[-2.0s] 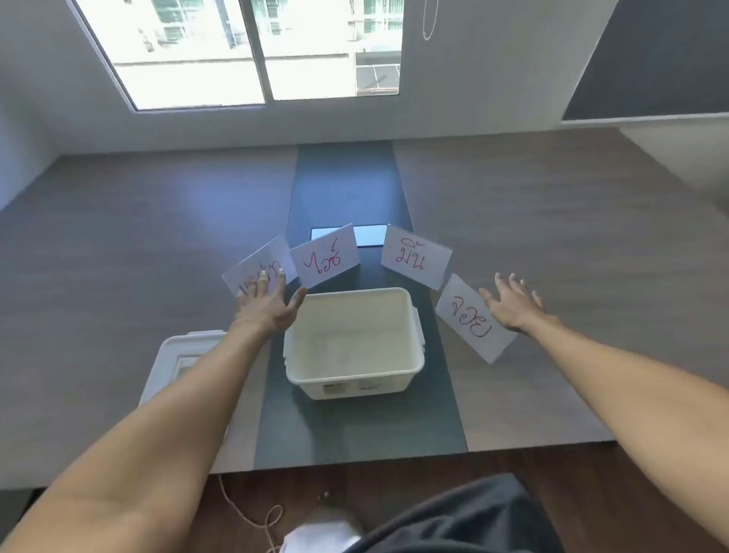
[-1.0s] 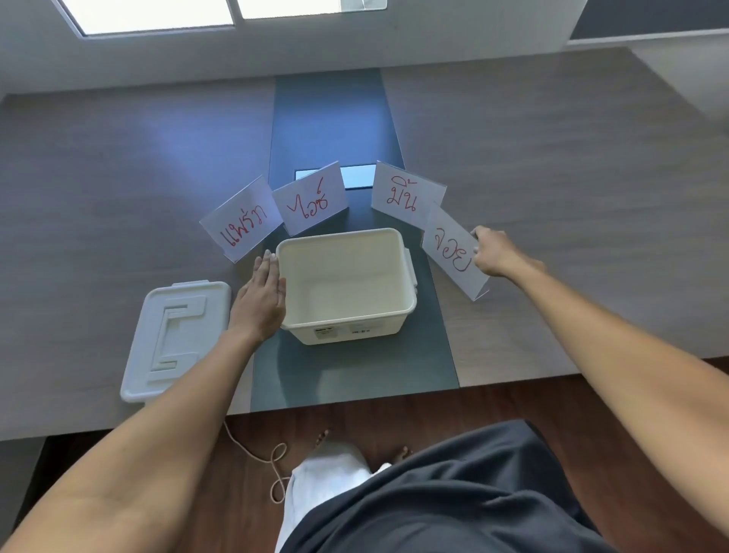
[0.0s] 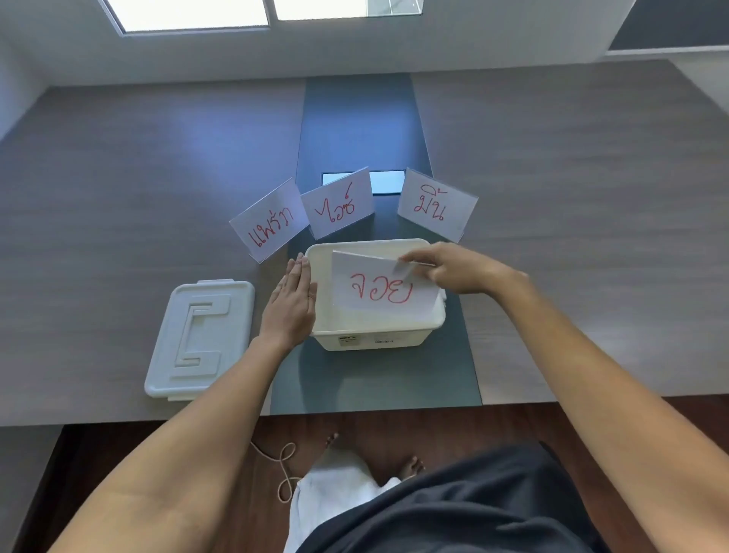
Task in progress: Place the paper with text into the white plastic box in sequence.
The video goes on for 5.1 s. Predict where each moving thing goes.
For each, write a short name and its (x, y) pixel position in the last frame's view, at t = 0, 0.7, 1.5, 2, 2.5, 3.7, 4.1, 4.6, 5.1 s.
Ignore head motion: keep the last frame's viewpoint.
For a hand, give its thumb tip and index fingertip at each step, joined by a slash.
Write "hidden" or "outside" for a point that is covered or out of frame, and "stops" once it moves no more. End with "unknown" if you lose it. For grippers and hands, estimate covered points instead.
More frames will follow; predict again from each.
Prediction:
white paper card with red text จอย: (383, 287) (379, 318) stops
white paper card with red text มิ้น: (435, 205) (435, 205) (435, 205) (427, 202) (441, 203) (389, 222) (387, 291) (373, 316) (381, 313)
right hand: (427, 270)/(398, 262) (403, 287)/(391, 288) (435, 225)/(445, 192) (450, 213)/(457, 180) (470, 206)/(466, 198) (440, 214)/(428, 207) (434, 277)/(417, 267) (419, 311)/(402, 308) (407, 262)/(395, 244)

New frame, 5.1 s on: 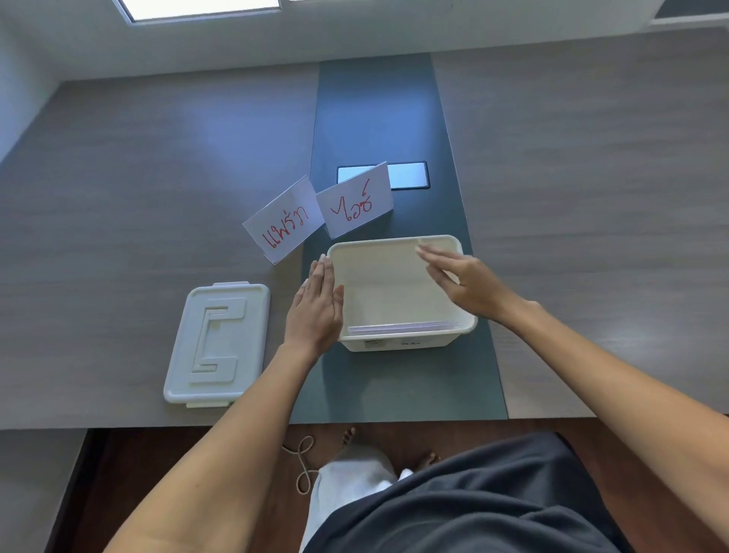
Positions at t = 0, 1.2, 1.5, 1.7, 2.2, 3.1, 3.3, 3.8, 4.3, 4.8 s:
white paper card with red text ไอซ์: (355, 201) (355, 201) (350, 203) (356, 206) (366, 199) (406, 204) (406, 234) (404, 312) (397, 325) (405, 322)
right hand: (430, 270)/(417, 250) (367, 199)/(363, 171) (377, 192)/(362, 172) (391, 183)/(373, 179) (400, 184)/(387, 186) (442, 188)/(438, 190) (442, 219)/(437, 222) (434, 298)/(423, 295) (429, 312)/(416, 315) (409, 240)/(408, 210)

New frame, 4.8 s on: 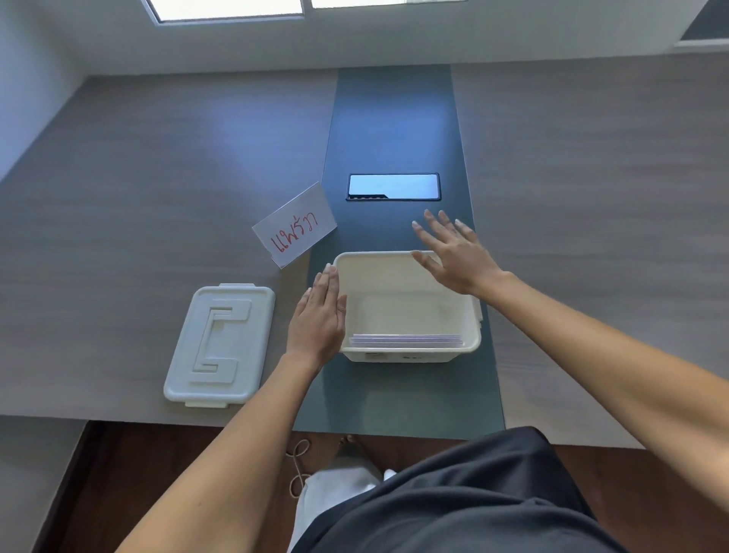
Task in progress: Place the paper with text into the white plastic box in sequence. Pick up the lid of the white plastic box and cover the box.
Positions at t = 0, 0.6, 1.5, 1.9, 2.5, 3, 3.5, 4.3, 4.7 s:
white paper card with red text แพร่วา: (295, 225) (295, 225) (302, 226) (341, 215) (393, 212) (401, 256) (404, 315) (404, 335) (404, 335)
right hand: (416, 254)/(417, 224) (355, 209)/(353, 185) (324, 196)/(312, 204) (366, 188)/(353, 193) (428, 190)/(415, 190) (435, 236)/(422, 234) (436, 297)/(419, 289) (422, 301)/(410, 283) (405, 283)/(401, 247)

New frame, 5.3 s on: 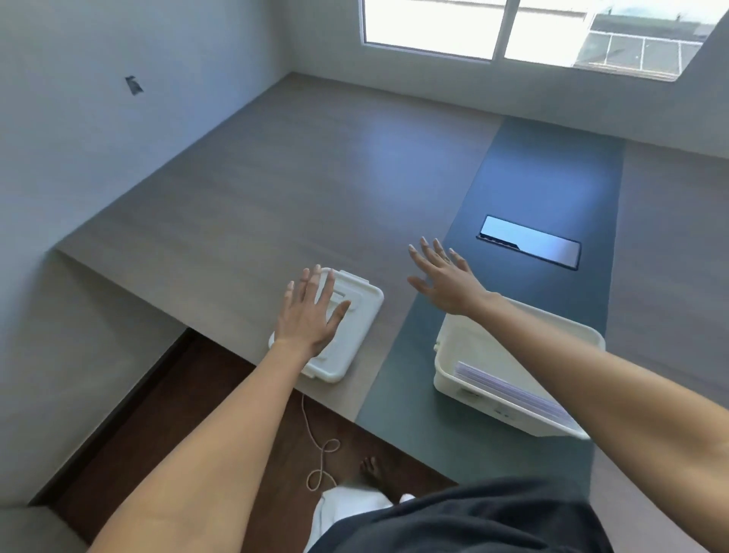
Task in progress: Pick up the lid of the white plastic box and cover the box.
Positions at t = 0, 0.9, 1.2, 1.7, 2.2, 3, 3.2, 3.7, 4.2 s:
white plastic box lid with handle: (339, 323) (323, 321) (325, 321) (336, 317) (365, 271) (501, 297) (522, 323) (522, 350) (519, 353)
left hand: (345, 302)/(329, 270) (299, 343)/(273, 338) (290, 347)/(281, 349) (290, 346)/(295, 353) (305, 294)/(312, 290) (426, 274)/(423, 274) (444, 294)/(440, 294) (448, 313)/(441, 314) (446, 315)/(442, 320)
right hand: (412, 277)/(412, 245) (354, 291)/(359, 268) (353, 289)/(362, 270) (373, 286)/(381, 283) (422, 251)/(424, 259) (591, 304)/(593, 319) (615, 337)/(618, 352) (616, 372)/(616, 386) (611, 378)/(609, 392)

